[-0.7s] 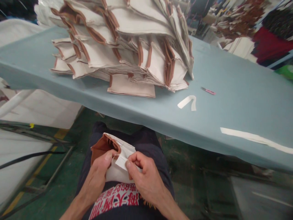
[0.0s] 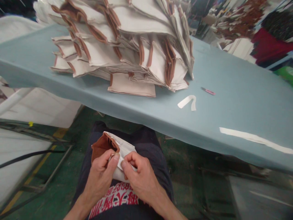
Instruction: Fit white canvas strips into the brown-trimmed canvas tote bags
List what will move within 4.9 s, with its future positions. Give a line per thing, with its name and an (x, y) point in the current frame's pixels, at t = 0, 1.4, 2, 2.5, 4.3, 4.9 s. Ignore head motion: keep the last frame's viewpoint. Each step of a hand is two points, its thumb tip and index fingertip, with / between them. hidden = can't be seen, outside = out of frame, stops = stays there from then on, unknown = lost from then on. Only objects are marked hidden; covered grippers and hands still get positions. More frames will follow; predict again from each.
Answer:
brown-trimmed canvas tote bag: (114, 154) (115, 159) (115, 161) (114, 162) (121, 160) (119, 156)
white canvas strip: (122, 163) (126, 161) (129, 160) (124, 155) (133, 152) (133, 171)
left hand: (121, 155)/(116, 167) (119, 158)/(122, 157) (120, 152)/(122, 150) (119, 150)/(125, 151) (124, 159)/(124, 153) (127, 163)/(127, 166)
right hand: (122, 163)/(125, 171) (132, 161)/(134, 166) (129, 162)/(128, 159) (121, 162)/(120, 159) (140, 151)/(140, 155) (123, 170)/(132, 169)

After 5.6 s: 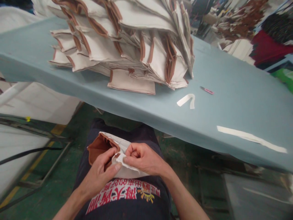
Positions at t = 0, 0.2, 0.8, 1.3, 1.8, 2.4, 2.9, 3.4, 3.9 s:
white canvas strip: (126, 163) (126, 162) (126, 162) (126, 162) (124, 163) (129, 155) (127, 154) (119, 158) (122, 158)
left hand: (121, 162)/(123, 155) (122, 159)/(124, 156) (124, 156)/(125, 155) (121, 152)/(120, 159) (118, 152)/(118, 161) (118, 145)/(117, 156) (110, 142)/(109, 154) (100, 141)/(99, 154) (102, 140)/(98, 156)
right hand: (122, 162)/(128, 161) (122, 161)/(127, 160) (120, 162)/(127, 160) (116, 161)/(126, 159) (119, 162)/(127, 163) (137, 157)/(149, 164) (141, 159)/(150, 167) (136, 170)/(144, 176) (133, 170)/(141, 175)

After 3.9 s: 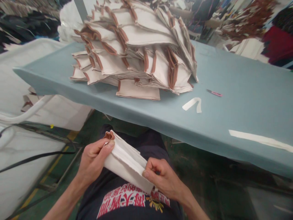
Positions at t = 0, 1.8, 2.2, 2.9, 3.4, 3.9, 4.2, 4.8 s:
brown-trimmed canvas tote bag: (126, 162) (119, 163) (118, 171) (123, 173) (126, 172) (123, 171) (130, 172) (136, 172)
white canvas strip: (130, 161) (132, 180) (132, 186) (138, 186) (141, 185) (136, 192) (137, 197) (141, 192)
left hand: (112, 144)/(109, 158) (121, 141)/(110, 156) (122, 146)/(111, 159) (118, 134)/(123, 156) (125, 149)/(126, 157) unknown
right hand: (140, 174)/(149, 180) (116, 152)/(125, 156) (116, 160)/(131, 162) (121, 158)/(135, 161) (124, 156)/(134, 154) (114, 174)/(134, 153) (126, 171)/(146, 164) (141, 155)/(147, 158)

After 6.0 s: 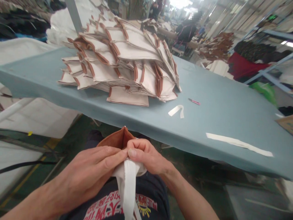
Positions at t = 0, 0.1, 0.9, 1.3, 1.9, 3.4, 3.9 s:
brown-trimmed canvas tote bag: (126, 168) (125, 168) (123, 175) (125, 176) (123, 182) (130, 159) (122, 158)
white canvas strip: (130, 189) (129, 193) (129, 195) (124, 194) (129, 202) hidden (128, 168)
left hand: (111, 162)/(130, 156) (111, 163)/(125, 153) (126, 164)/(105, 175) (121, 164)/(104, 174) (122, 181)/(103, 199) unknown
right hand: (125, 156)/(133, 160) (121, 168)/(135, 165) (116, 184)/(134, 175) (128, 173)/(128, 176) (125, 181)/(127, 186) (148, 155)/(147, 155) (181, 111)/(184, 112)

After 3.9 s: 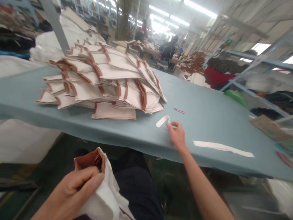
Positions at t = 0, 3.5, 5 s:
brown-trimmed canvas tote bag: (158, 84) (158, 84) (167, 82)
left hand: (101, 172)/(83, 194) (101, 125)/(100, 126) (112, 118)/(113, 120)
right hand: (167, 124)/(170, 124) (165, 120)/(168, 119) (168, 78)/(170, 79)

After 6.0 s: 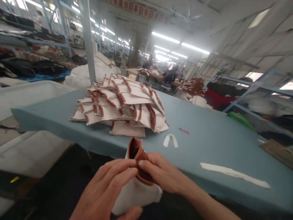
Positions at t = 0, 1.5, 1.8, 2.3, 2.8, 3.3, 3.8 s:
brown-trimmed canvas tote bag: (137, 180) (119, 182) (124, 198) (118, 198) (115, 190) (121, 214) (122, 215)
left hand: (135, 199)/(139, 175) (119, 189)/(119, 200) (118, 194)/(117, 208) (121, 192)/(118, 208) (117, 196)/(115, 210) (111, 201)/outside (111, 198)/outside
right hand: (134, 165)/(143, 178) (117, 186)/(127, 187) (120, 185)/(126, 193) (121, 189)/(124, 197) (116, 198)/(120, 200) (114, 198)/(110, 204) (118, 187)/(119, 198)

